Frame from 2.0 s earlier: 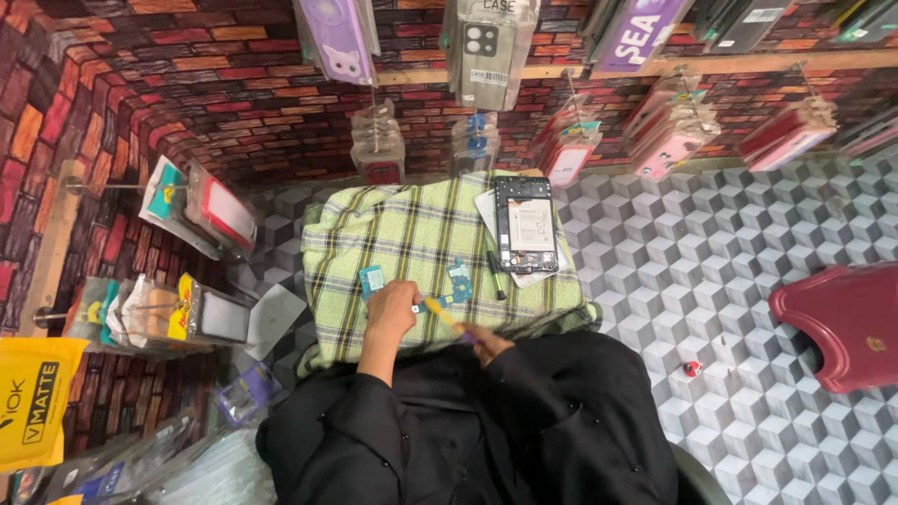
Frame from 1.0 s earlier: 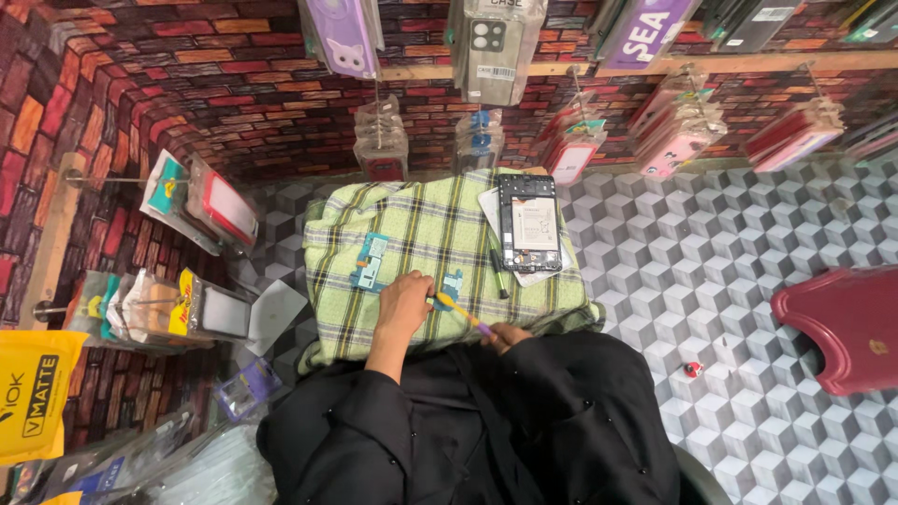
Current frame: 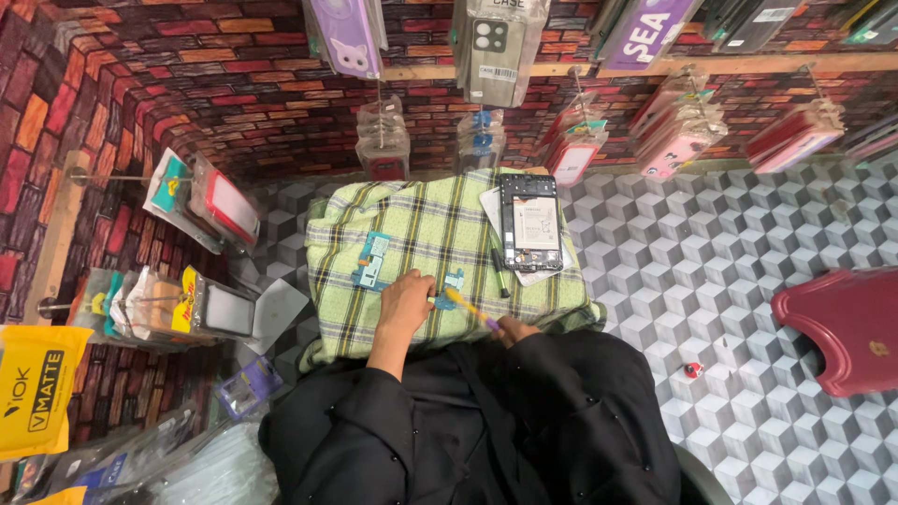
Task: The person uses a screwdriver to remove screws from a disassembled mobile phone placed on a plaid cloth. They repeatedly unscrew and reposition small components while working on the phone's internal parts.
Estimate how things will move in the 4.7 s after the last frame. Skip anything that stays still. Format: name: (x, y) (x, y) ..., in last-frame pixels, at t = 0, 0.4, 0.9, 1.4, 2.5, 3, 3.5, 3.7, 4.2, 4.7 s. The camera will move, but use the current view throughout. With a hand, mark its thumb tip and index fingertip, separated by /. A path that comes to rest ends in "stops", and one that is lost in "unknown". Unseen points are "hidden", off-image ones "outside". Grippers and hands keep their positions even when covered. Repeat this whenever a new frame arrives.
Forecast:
teal phone circuit board: (403, 283) (402, 283) (400, 286) (396, 295) (434, 259) (429, 265) (427, 266) (428, 266) (423, 275) (419, 279)
yellow and purple toothbrush: (478, 313) (481, 317) (479, 310) (496, 282) (503, 274) (499, 299) (502, 309) (506, 314) (495, 318) (500, 320)
left hand: (432, 305)/(428, 295) (432, 307)/(429, 295) (446, 325)/(424, 304) (451, 322)/(459, 297) (385, 289)/(389, 284) (476, 321)/(473, 268) (458, 319)/(466, 270) (475, 324)/(475, 266) (450, 334)/(461, 270) (450, 336)/(449, 267)
right hand: (498, 333)/(496, 332) (501, 334)/(499, 327) (501, 331)/(496, 325) (512, 310)/(513, 301) (519, 306)/(520, 292) (516, 314)/(514, 305) (526, 322)/(522, 314) (530, 320)/(526, 311) (521, 322)/(517, 312) (525, 308)/(520, 297)

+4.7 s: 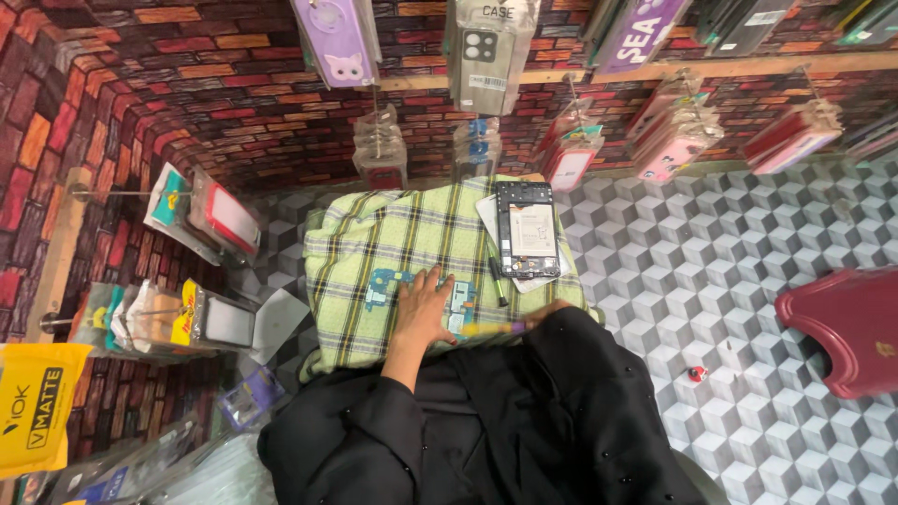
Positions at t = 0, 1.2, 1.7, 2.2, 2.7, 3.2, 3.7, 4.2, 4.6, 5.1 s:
yellow and purple toothbrush: (502, 327) hidden hidden hidden hidden hidden (492, 308) (493, 311) (506, 327) (509, 323)

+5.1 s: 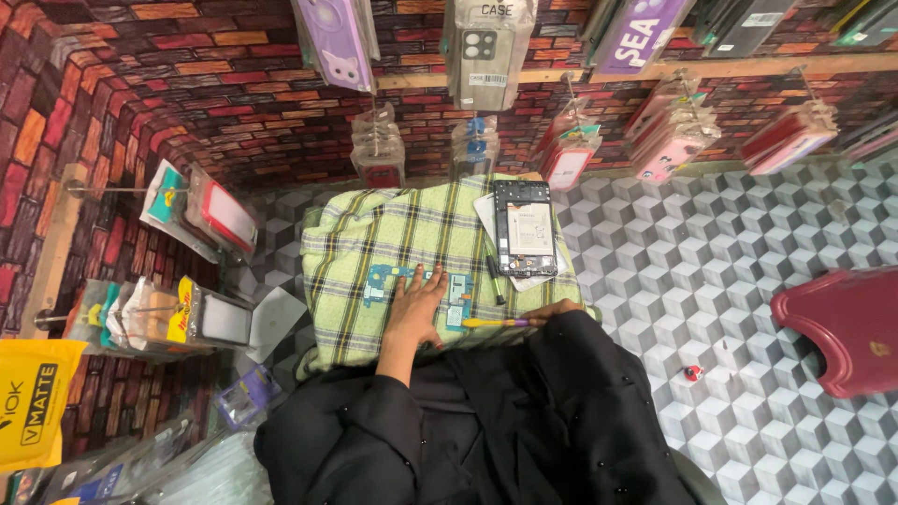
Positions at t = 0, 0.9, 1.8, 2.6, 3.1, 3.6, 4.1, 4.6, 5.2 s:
yellow and purple toothbrush: (505, 323) (506, 308) (489, 309) (492, 292) (493, 289) (498, 286) (508, 287) (505, 288) (508, 304)
left hand: (436, 350)/(445, 272) (434, 351)/(445, 272) (454, 340)/(445, 272) stops
right hand: (524, 322)/(518, 313) (537, 319)/(531, 312) (519, 315)/(511, 305) (520, 302)/(517, 291) (524, 297)/(520, 288) (527, 298)/(526, 291) (535, 298)/(532, 291) (532, 300)/(531, 292) (540, 306)/(537, 297)

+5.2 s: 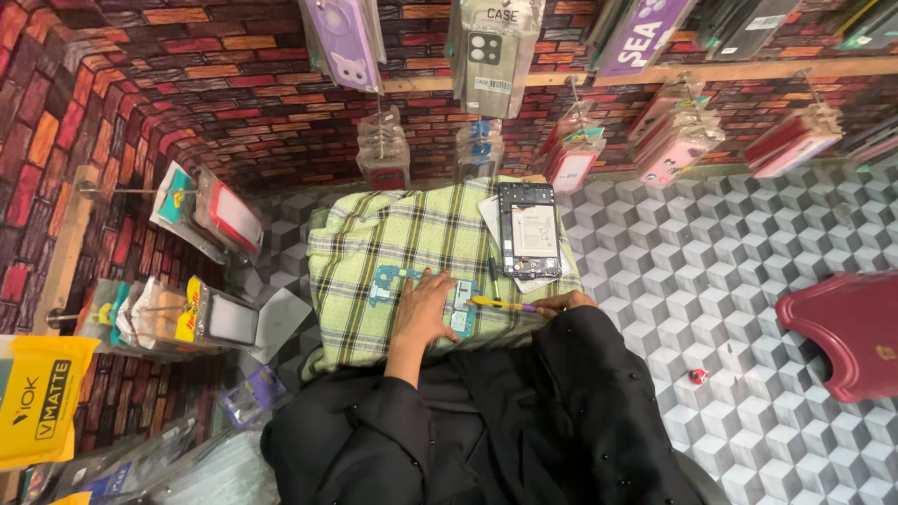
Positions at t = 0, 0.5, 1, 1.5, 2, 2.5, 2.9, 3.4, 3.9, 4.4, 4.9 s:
yellow and purple toothbrush: (512, 306) (506, 301) (502, 294) (496, 293) (494, 297) (495, 296) (497, 312) (508, 314) (499, 306) (496, 312) (494, 305)
left hand: (455, 343)/(454, 279) (454, 344)/(454, 276) (455, 343)/(452, 261) stops
right hand: (544, 308)/(542, 299) (531, 305)/(529, 297) (529, 299)/(528, 292) (522, 300)/(520, 293) (519, 302)/(517, 295) (522, 303)/(520, 296) (522, 315)/(519, 308) (531, 315)/(527, 307) (525, 311)/(520, 301) (522, 315)/(517, 304) (515, 309)/(509, 299)

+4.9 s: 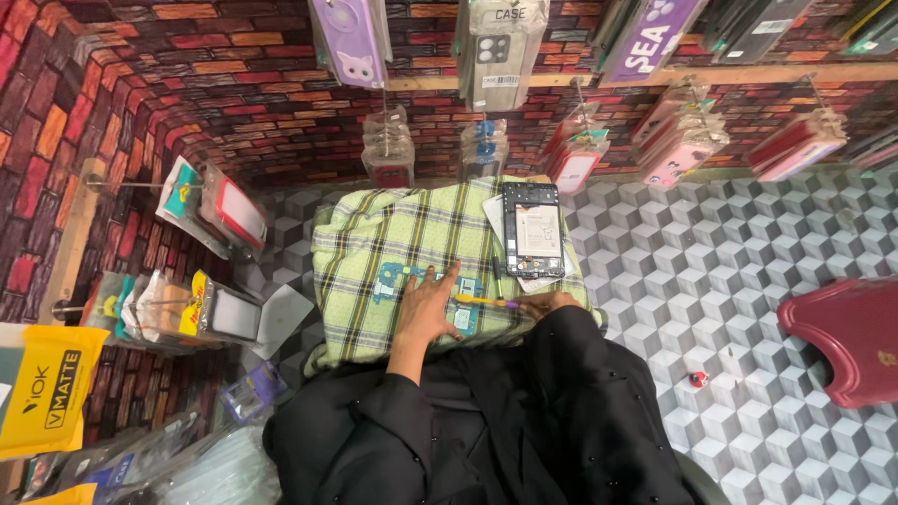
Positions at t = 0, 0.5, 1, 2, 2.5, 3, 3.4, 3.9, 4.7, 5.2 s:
teal phone circuit board: (428, 282) (427, 282) (425, 282) (427, 282) (438, 278) (450, 288) (445, 293) (451, 298) stops
yellow and purple toothbrush: (497, 303) (505, 288) (507, 292) (521, 279) (521, 279) (489, 302) (472, 322) (498, 291) stops
left hand: (457, 342)/(456, 260) (460, 342)/(459, 264) (467, 341)/(462, 275) (481, 339)/(467, 273) (442, 329)/(457, 312) (408, 322)/(389, 289) (433, 330)/(409, 271) (432, 332)/(427, 277) (457, 319)/(451, 297) (455, 325)/(449, 301)
right hand: (518, 307)/(512, 298) (531, 300)/(529, 291) (531, 304)/(529, 295) (547, 294)/(544, 288) (547, 293)/(543, 284) (519, 311)/(515, 296) (501, 331)/(495, 320) (529, 304)/(527, 293) (524, 307)/(522, 295) (522, 310)/(519, 298)

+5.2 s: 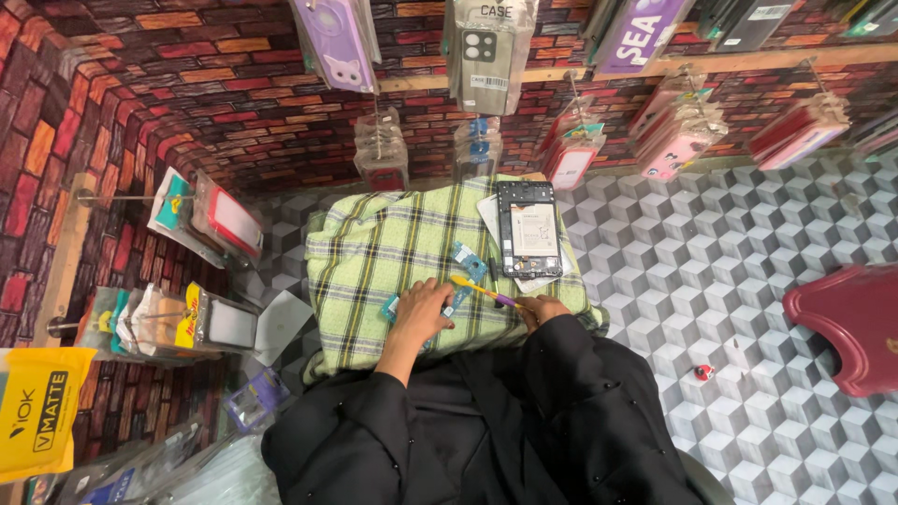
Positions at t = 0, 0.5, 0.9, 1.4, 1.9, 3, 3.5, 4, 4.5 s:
yellow and purple toothbrush: (490, 293) (489, 294) (488, 296) (490, 294) (489, 296) (496, 279) (508, 273) (505, 268) (503, 267)
left hand: (452, 327)/(446, 304) (452, 327)/(445, 305) (453, 328)/(447, 305) (452, 324)/(445, 304) (446, 310)/(445, 304) (523, 441)/(534, 436) (493, 377)/(500, 372) (393, 294)/(405, 284) (416, 282)/(435, 260)
right hand: (519, 310)/(516, 299) (518, 311)/(514, 299) (517, 311)/(515, 301) (519, 311)/(516, 302) (519, 314)/(514, 302) (525, 304)/(519, 285) (530, 300)/(523, 282) (520, 302)/(509, 291) (525, 309)/(505, 289)

